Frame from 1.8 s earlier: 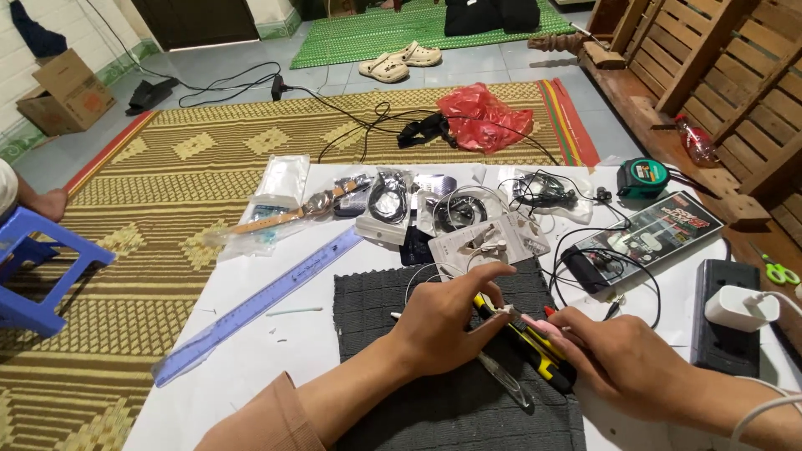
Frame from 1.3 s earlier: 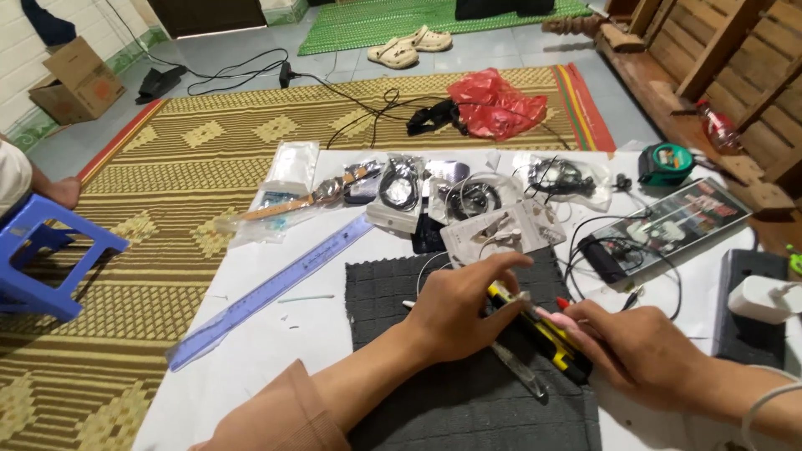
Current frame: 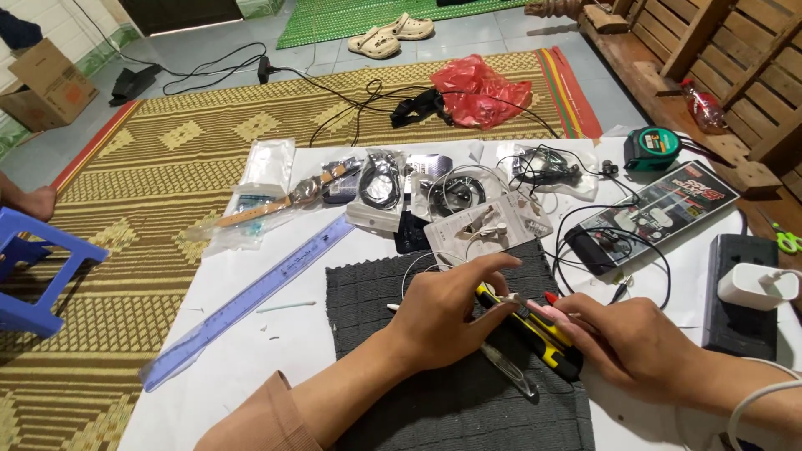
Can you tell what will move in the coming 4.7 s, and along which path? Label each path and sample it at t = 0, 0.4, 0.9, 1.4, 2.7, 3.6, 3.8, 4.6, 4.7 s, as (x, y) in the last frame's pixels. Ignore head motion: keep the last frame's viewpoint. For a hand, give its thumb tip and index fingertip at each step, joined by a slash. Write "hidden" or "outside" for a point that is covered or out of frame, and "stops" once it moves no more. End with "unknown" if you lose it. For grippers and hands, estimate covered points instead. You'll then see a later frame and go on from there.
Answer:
pink tweezers: (546, 312) (547, 313) (548, 313) (547, 315) (552, 313) (551, 312) (552, 312) (545, 281) (546, 278)
white wired earphones: (511, 298) (511, 298) (511, 300) (510, 299) (510, 292) (513, 293) (518, 290) (514, 277) (513, 272)
right hand: (566, 328)/(548, 314) (566, 329)/(549, 316) (568, 332)/(557, 321) (567, 333)/(557, 319) (566, 325)/(560, 321) (563, 325)/(558, 317) (564, 325)/(560, 320) (550, 291)/(556, 301) (543, 284)/(551, 297)

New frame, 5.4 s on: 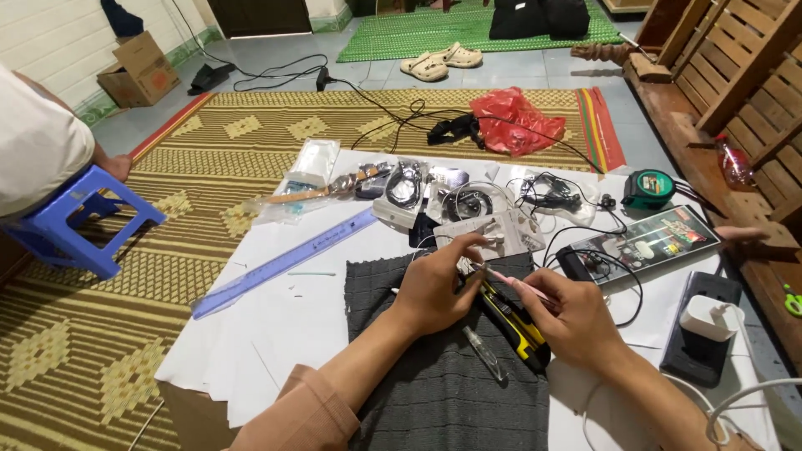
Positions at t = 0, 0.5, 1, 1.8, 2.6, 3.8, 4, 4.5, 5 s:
left hand: (478, 277)/(486, 239) (483, 279)/(490, 244) (481, 278)/(487, 243) (484, 276)/(489, 261) (482, 272)/(483, 266) stops

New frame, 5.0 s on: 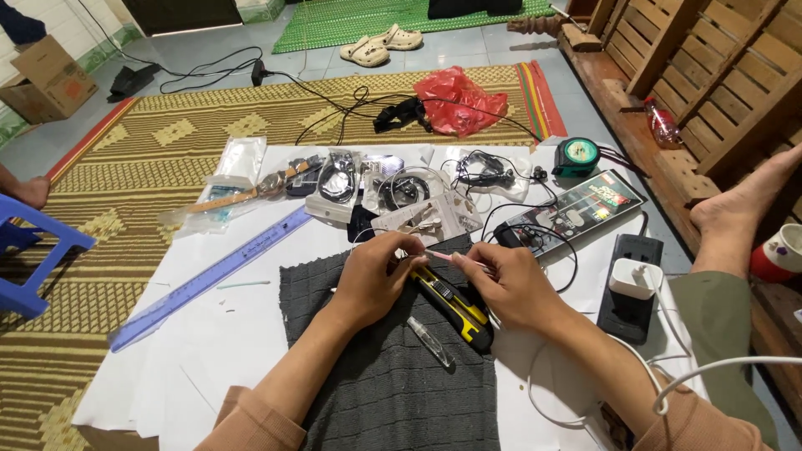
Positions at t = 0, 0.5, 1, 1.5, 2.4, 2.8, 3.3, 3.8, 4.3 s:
pink tweezers: (464, 262) (460, 262) (467, 262) (469, 252) (449, 280) (446, 281) (450, 276) (457, 271) (458, 262)
white wired earphones: (412, 252) (409, 251) (389, 242) (370, 261) (409, 265) stops
left hand: (424, 261)/(421, 250) (422, 257)/(422, 245) (397, 242)/(397, 238) (366, 261)/(367, 259) (399, 265)/(398, 263) (404, 272)/(410, 269) (399, 268)/(407, 270) (399, 267)/(405, 270) (399, 267)/(403, 275)
right hand: (460, 262)/(467, 280) (459, 263)/(467, 283) (444, 284)/(472, 273) (474, 277)/(488, 264) (441, 284)/(472, 293) (437, 285)/(463, 290) (443, 273)/(468, 288) (444, 270)/(468, 280) (452, 263)/(473, 273)

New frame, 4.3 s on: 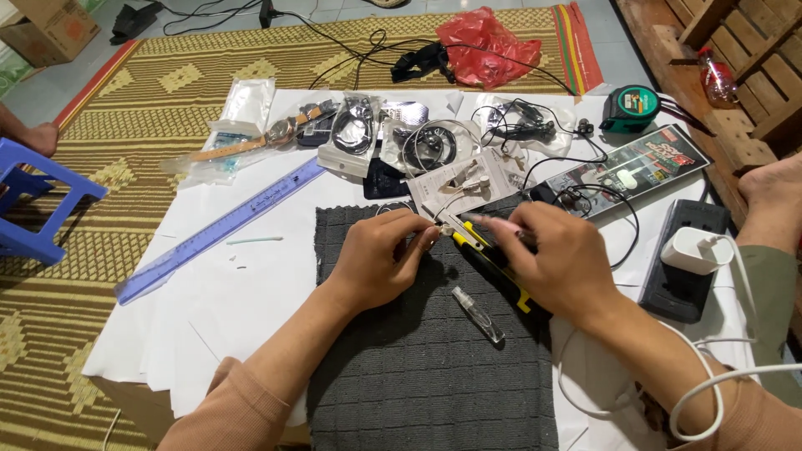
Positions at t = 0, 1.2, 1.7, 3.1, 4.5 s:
pink tweezers: (497, 225) (503, 229) (524, 219) (507, 224) (529, 208)
white blister pack with metal parts: (457, 187) (457, 187) (457, 187) (438, 192) (462, 181)
white wired earphones: (444, 229) (432, 211) (351, 152) (388, 188) (422, 215)
left hand: (431, 228)/(435, 237) (417, 213)/(432, 213) (342, 156)/(349, 152) (377, 185)/(388, 192) (439, 234)/(437, 213)
right hand: (491, 225)/(513, 238) (485, 229)/(492, 224) (502, 224)/(517, 221) (501, 286)/(531, 255) (492, 240)/(509, 243)

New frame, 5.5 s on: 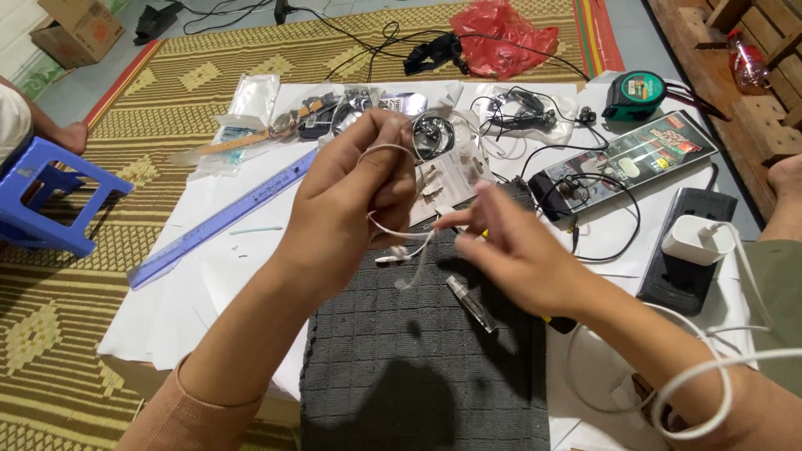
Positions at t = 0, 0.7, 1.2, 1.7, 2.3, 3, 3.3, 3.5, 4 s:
pink tweezers: hidden (420, 260) (481, 247) (559, 201) (677, 183) (669, 176) (655, 175) (617, 167) (630, 150)
white blister pack with metal parts: (449, 182) (426, 190) (429, 193) (442, 188) (360, 179) (300, 217) stops
white wired earphones: (395, 150) (385, 125) (425, 150) (422, 182) (354, 162) (258, 215) (208, 203) (214, 169) (227, 180)
white wired earphones: (411, 251) (410, 265) (449, 249) (507, 188) (496, 161) (442, 176) (403, 190) (398, 186) (391, 187)
left hand: (394, 136)/(411, 146) (381, 142)/(399, 113) (411, 157)/(431, 140) (432, 222)/(423, 169) (342, 175)/(343, 155) (255, 197)/(258, 202) (179, 156)/(200, 173) (119, 129)/(168, 150) (188, 135)/(213, 149)
right hand: (468, 243)/(456, 211) (432, 297)/(439, 271) (450, 282)/(486, 285) (500, 215)/(533, 240) (578, 188)/(634, 198) (580, 181)/(636, 177) (562, 185)/(610, 187) (544, 185)/(588, 188) (562, 170)/(596, 164)

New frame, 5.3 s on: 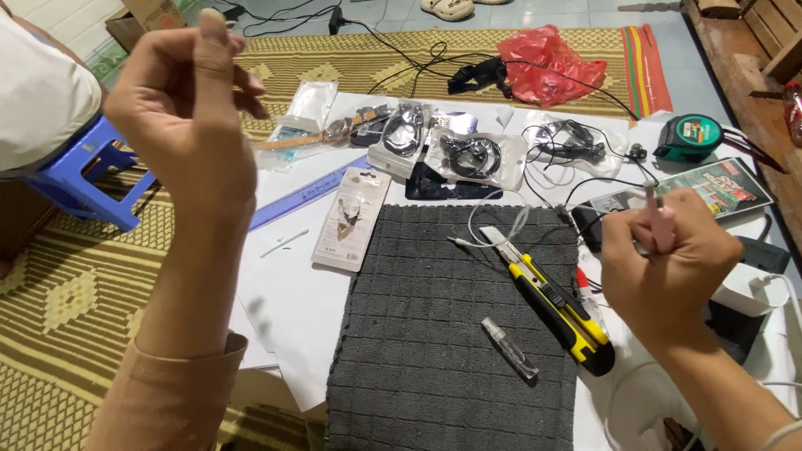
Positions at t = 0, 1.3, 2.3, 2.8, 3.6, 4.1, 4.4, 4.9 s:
pink tweezers: (659, 223) (626, 227) (615, 226) (525, 296) (604, 232) (708, 166) (700, 167) (656, 170)
white blister pack with metal parts: (351, 218) (351, 218) (369, 192) (318, 228) stops
white wired earphones: (251, 81) (333, 183) (354, 212) (280, 241) stops
white wired earphones: (501, 225) (499, 213) (494, 209) (490, 224) (527, 263) (470, 231) (411, 210) (437, 243)
left hand: (214, 27)/(232, 54) (337, 160)/(334, 174) (360, 203)/(352, 199) (269, 274)/(288, 190) (498, 275)/(528, 210) (441, 231)/(444, 220) (369, 210)/(377, 229) (391, 259)/(409, 267)
right hand: (626, 211)/(653, 258) (600, 224)/(621, 258) (592, 221)/(615, 256) (498, 299)/(557, 314) (557, 274)/(596, 278) (632, 187)/(661, 196) (635, 176)/(655, 196) (604, 185)/(620, 207)

